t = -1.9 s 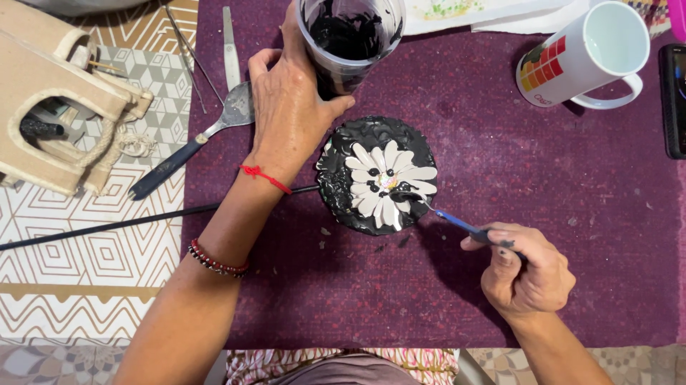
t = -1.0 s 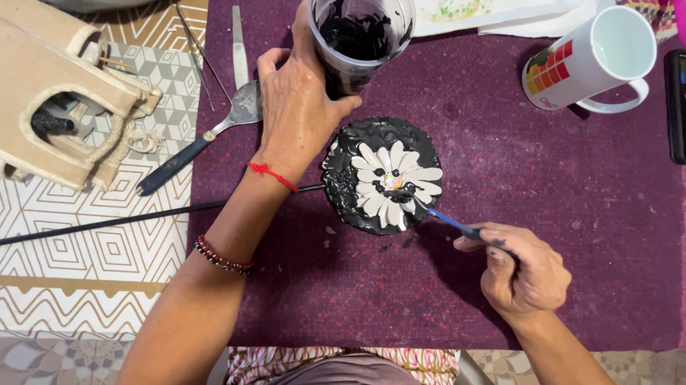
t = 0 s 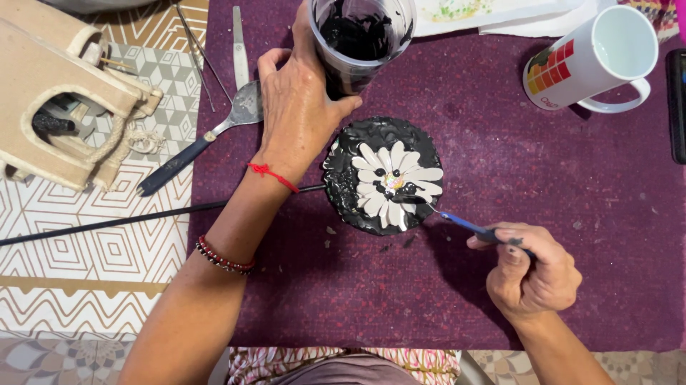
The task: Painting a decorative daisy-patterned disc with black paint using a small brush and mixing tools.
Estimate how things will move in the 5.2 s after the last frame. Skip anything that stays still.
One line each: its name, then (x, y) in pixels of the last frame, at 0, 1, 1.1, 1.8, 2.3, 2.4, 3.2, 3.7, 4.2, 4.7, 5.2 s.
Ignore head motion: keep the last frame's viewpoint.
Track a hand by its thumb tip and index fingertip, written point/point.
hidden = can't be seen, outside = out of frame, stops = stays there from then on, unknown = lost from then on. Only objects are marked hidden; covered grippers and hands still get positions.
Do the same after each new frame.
clear plastic cup of black paint: (359, 41) (358, 41) (360, 41) (361, 39) (348, 25) (338, 19) stops
blue-handled spoon: (459, 220) (457, 221) (453, 220) (463, 200) (448, 127) (441, 124) (455, 116) (435, 125) (440, 122) (438, 133) (437, 141)
left hand: (358, 104)/(311, 4) (359, 105)/(312, 4) (359, 105)/(311, 4) (360, 104)/(308, 1) (351, 103)/outside (346, 96)/outside (346, 97)/outside stops
right hand: (517, 245)/(508, 235) (513, 249)/(505, 239) (506, 249)/(499, 240) (525, 210)/(518, 199) (496, 94)/(481, 94) (499, 101)/(476, 95) (507, 76)/(490, 89) (471, 87)/(460, 100) (479, 82)/(467, 96) (470, 106)/(458, 113) (467, 124)/(456, 130)

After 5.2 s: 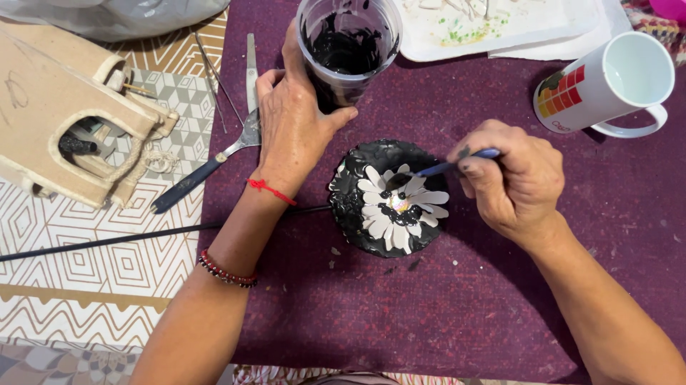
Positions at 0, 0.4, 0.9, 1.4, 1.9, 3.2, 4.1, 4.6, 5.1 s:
clear plastic cup of black paint: (346, 50) (347, 50) (362, 51) (408, 99) (424, 101) (359, 36) (357, 54) stops
blue-handled spoon: (438, 168) (438, 170) (521, 133) (437, 113) (467, 112) (514, 55) (466, 186) (463, 186) (458, 184)
left hand: (355, 118)/(295, 23) (354, 118)/(294, 24) (364, 105)/(319, 29) (336, 63)/(370, 38) (363, 71)/(400, 48) (368, 111)/(315, 28) (367, 117)/(308, 31) stops
right hand: (468, 153)/(458, 157) (468, 157)/(459, 162) (622, 133)/(596, 131) (454, 145)/(463, 122) (477, 121)/(466, 107) (590, 48)/(570, 52) (518, 187)/(504, 182) (512, 185)/(502, 182) (506, 185)/(494, 180)

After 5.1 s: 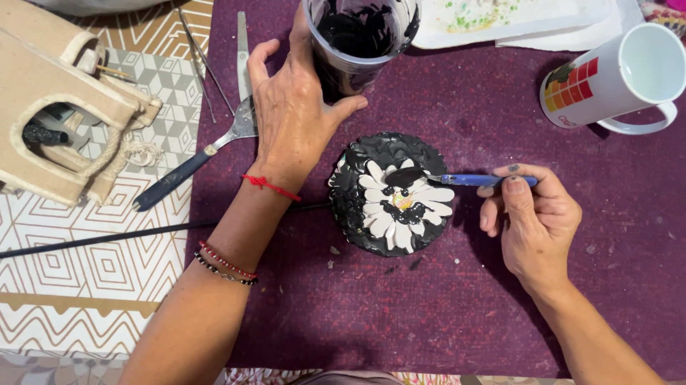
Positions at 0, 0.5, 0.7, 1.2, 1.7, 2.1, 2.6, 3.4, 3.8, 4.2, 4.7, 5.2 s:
blue-handled spoon: (462, 180) (455, 183) (456, 184) (461, 181) (460, 181) (460, 182) (460, 181) (474, 177) (482, 176) (502, 163) (493, 132) (485, 134)
right hand: (513, 181)/(500, 176) (507, 184)/(494, 179) (508, 183)/(496, 179) (514, 181)/(502, 176) (513, 182)/(501, 177) (512, 182)/(500, 177) (511, 180)/(500, 175) (528, 171)/(513, 170) (538, 170)/(522, 170) (563, 157)/(543, 153) (567, 76)/(524, 100) (535, 86)/(506, 109)

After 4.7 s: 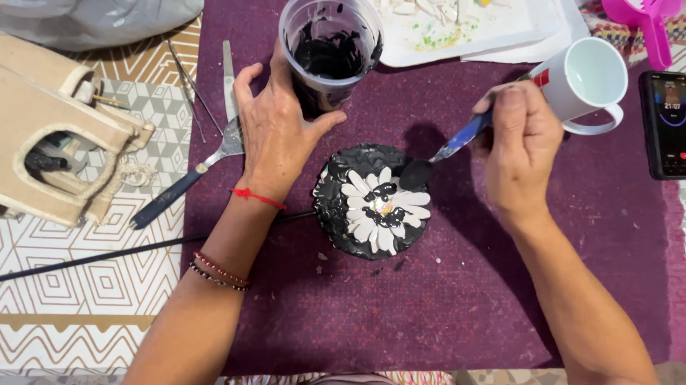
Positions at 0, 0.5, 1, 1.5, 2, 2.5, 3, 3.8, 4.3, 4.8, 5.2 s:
blue-handled spoon: (458, 140) (451, 141) (446, 148) (446, 153) (449, 151) (446, 145) (445, 146) (456, 140) (420, 145) (423, 152) (416, 161)
right hand: (513, 89)/(482, 111) (490, 98)/(469, 119) (483, 107)/(464, 127) (481, 112)/(463, 132) (487, 113)/(469, 131) (487, 104)/(467, 122) (484, 103)/(463, 123) (503, 97)/(482, 116) (465, 112)/(445, 123) (470, 113)/(448, 124) (447, 123)/(433, 136)

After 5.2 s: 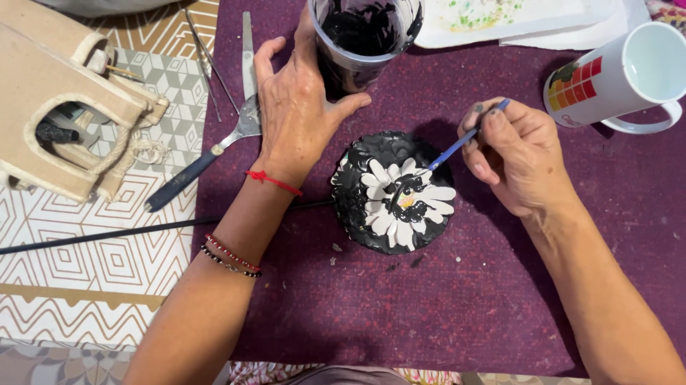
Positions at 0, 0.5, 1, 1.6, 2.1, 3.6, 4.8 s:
blue-handled spoon: (446, 154) (430, 143) (430, 144) (432, 142) (433, 150) (435, 152) (441, 291)
right hand: (486, 114)/(468, 128) (454, 98)/(444, 114) (451, 101)/(442, 119) (455, 102)/(445, 119) (454, 112)/(442, 128) (452, 113)/(439, 131) (450, 335)/(464, 320)

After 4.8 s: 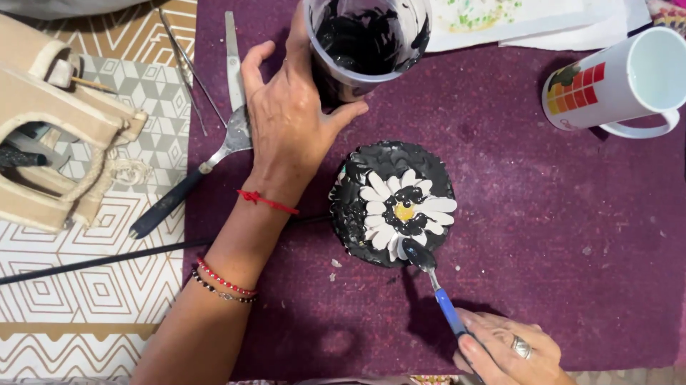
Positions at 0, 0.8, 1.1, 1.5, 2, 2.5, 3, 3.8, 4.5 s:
blue-handled spoon: (443, 299) (437, 292) (436, 292) (438, 294) (441, 294) (446, 295) (482, 281) (510, 227) (502, 217)
right hand: (453, 343)/(467, 328) (444, 335)/(451, 323) (444, 334)/(450, 320) (446, 335)/(453, 323) (447, 332)/(454, 321) (452, 331)/(456, 326) (508, 324)/(511, 337) (566, 233)/(550, 222) (554, 218)/(538, 214)

